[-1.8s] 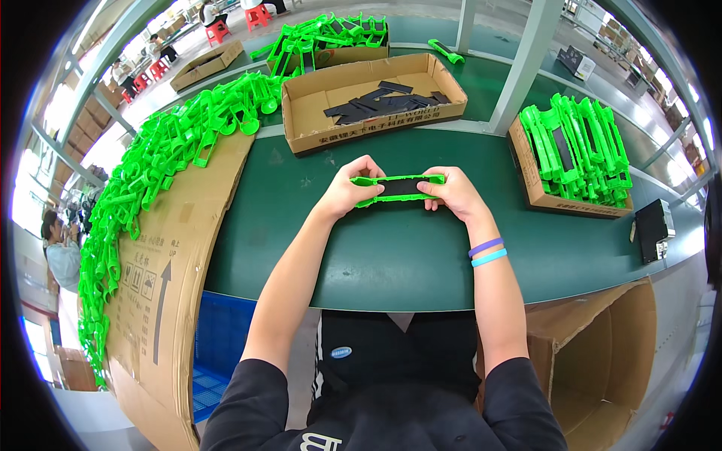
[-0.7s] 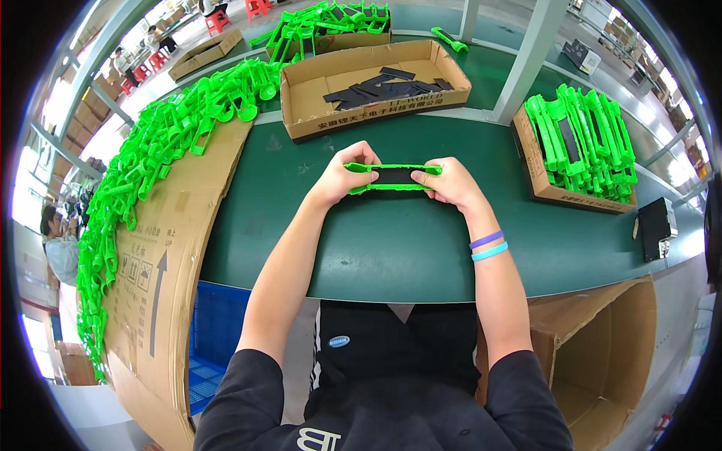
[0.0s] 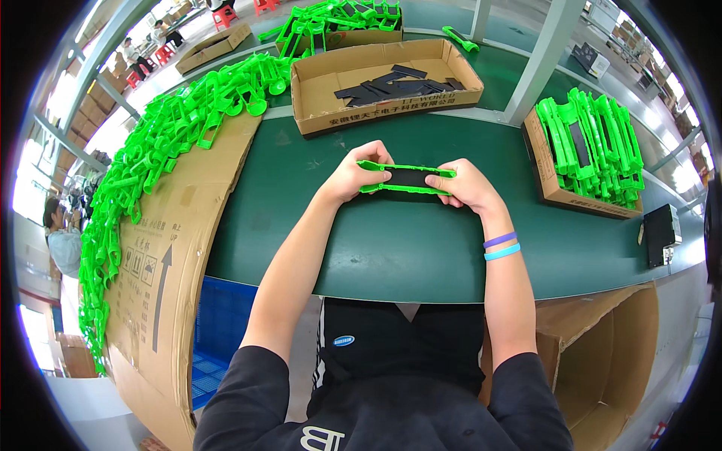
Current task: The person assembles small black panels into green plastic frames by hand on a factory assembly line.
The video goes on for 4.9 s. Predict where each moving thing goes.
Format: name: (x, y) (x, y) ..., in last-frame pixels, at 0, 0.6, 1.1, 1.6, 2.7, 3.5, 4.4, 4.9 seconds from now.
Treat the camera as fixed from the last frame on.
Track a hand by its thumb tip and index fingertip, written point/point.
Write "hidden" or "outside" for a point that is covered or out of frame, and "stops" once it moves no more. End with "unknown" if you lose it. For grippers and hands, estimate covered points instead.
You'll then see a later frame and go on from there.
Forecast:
green plastic frame with black panel: (407, 178) (401, 175) (409, 179) (407, 176) (407, 176) (407, 157) (424, 155) (423, 159)
left hand: (389, 176)/(377, 166) (386, 173)/(376, 165) (394, 177)/(388, 169) (393, 176)/(385, 168) (393, 174)/(385, 167) (393, 161)/(389, 152) (409, 168)/(405, 157) (407, 169)/(403, 160)
right hand: (424, 180)/(436, 190) (418, 177)/(435, 189) (430, 179)/(441, 190) (428, 177)/(440, 188) (427, 172)/(440, 186) (439, 156)/(442, 148) (439, 159)/(443, 140) (446, 152)/(447, 143)

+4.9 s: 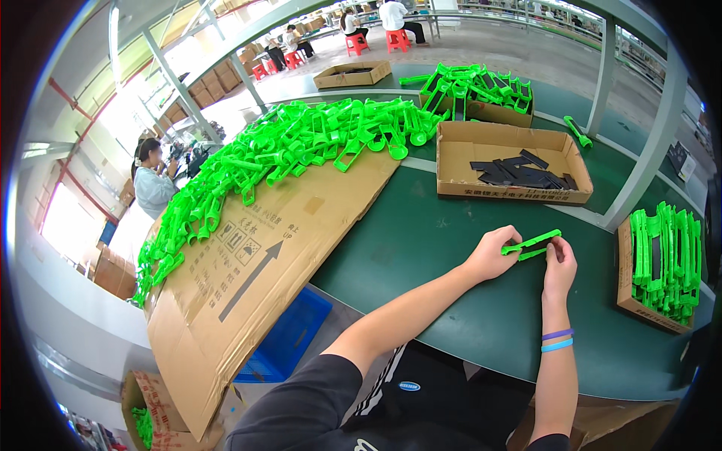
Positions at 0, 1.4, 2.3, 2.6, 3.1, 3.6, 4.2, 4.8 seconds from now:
green plastic frame with black panel: (531, 245) (516, 258) (508, 258) (512, 253) stops
left hand: (517, 251)/(517, 242) (503, 252)/(505, 245) (495, 251)/(495, 245) stops
right hand: (551, 243)/(554, 235) (531, 263)/(529, 264) (523, 265)/(525, 271) (527, 267)/(527, 267) (522, 262)/(526, 271) (522, 257)/(525, 270) (524, 260)/(530, 273) (525, 258)/(533, 270)

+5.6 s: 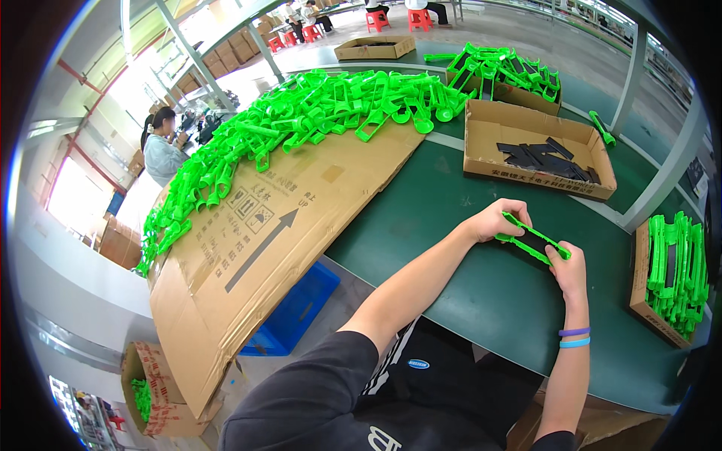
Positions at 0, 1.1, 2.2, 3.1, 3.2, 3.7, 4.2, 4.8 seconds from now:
green plastic frame with black panel: (532, 240) (542, 225) (521, 246) (522, 251) (523, 249) (530, 230) (570, 227) (592, 236)
left hand: (522, 235)/(521, 227) (523, 215)/(526, 206) (518, 185)/(538, 205) unknown
right hand: (547, 245)/(555, 261) (562, 240)/(561, 233) (510, 262)/(511, 259) (519, 260)/(516, 254) (521, 258)/(517, 253) (527, 253)/(538, 250) (558, 242)/(566, 232) (594, 250)/(599, 242)

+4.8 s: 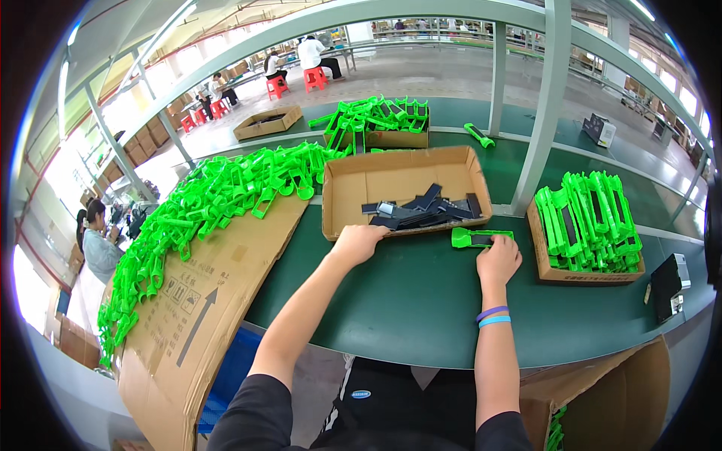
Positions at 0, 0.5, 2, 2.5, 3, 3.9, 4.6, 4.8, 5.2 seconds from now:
green plastic frame with black panel: (482, 238) (505, 244) stops
shallow cardboard tray of black panels: (406, 194) (402, 202) (395, 203) stops
black rectangular panel: hidden hidden (448, 273) (435, 243) (430, 262) (433, 252) (436, 248) (435, 246) (428, 242)
black rectangular panel: hidden hidden hidden (411, 248) (404, 242) (407, 198) stops
left hand: (378, 238)/(384, 233) (391, 226)/(391, 212) (439, 268)/(437, 263) (412, 249)/(410, 237) (398, 247)/(400, 233) (418, 252)/(417, 244) (420, 253)/(424, 245) (415, 248)/(424, 246) (409, 243)/(416, 241)
right hand: (492, 249)/(495, 240) (476, 248)/(480, 232) (460, 241)/(456, 243) (460, 236)/(461, 228) (445, 261)/(437, 254) (445, 253)/(447, 246) (450, 248)/(455, 238) (450, 249)/(453, 243) (452, 254)/(445, 242)

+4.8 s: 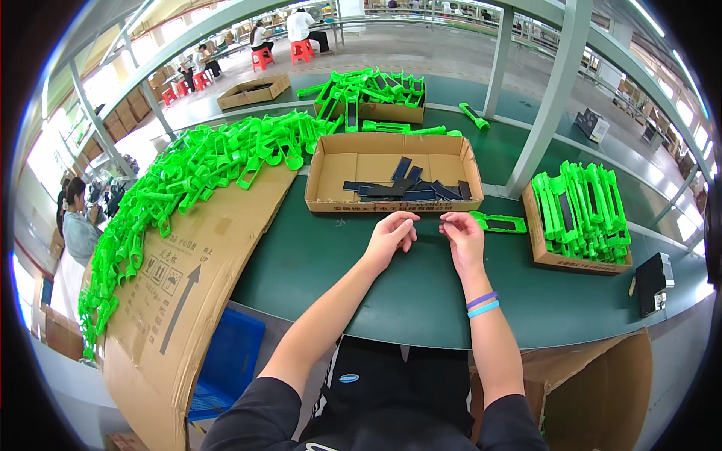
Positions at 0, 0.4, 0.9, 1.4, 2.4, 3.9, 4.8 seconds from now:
left hand: (410, 222)/(419, 220) (403, 216)/(410, 214) (396, 215)/(401, 205) (402, 217)/(403, 208) (406, 218)/(406, 208) (405, 215)/(405, 205) (409, 225)/(409, 215)

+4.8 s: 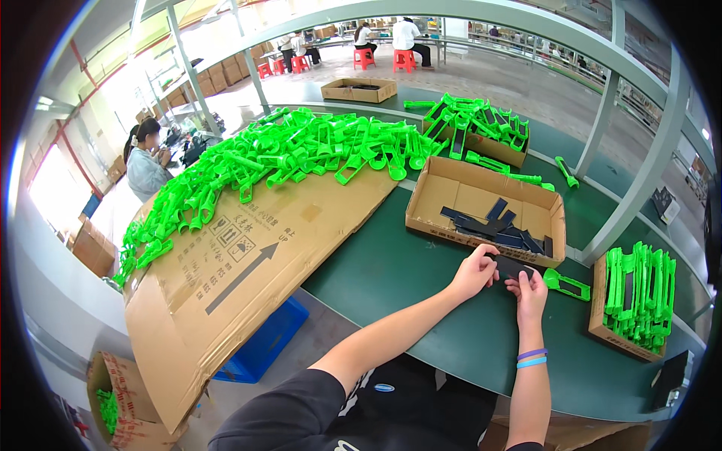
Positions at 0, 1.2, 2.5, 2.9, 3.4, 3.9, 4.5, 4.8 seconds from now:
left hand: (495, 262)/(497, 252) (510, 287)/(503, 294) (281, 200)/(277, 185) (279, 201)/(275, 182) (282, 201)/(278, 186) (274, 193)/(270, 176) (283, 198)/(277, 178) (279, 194)/(277, 178)

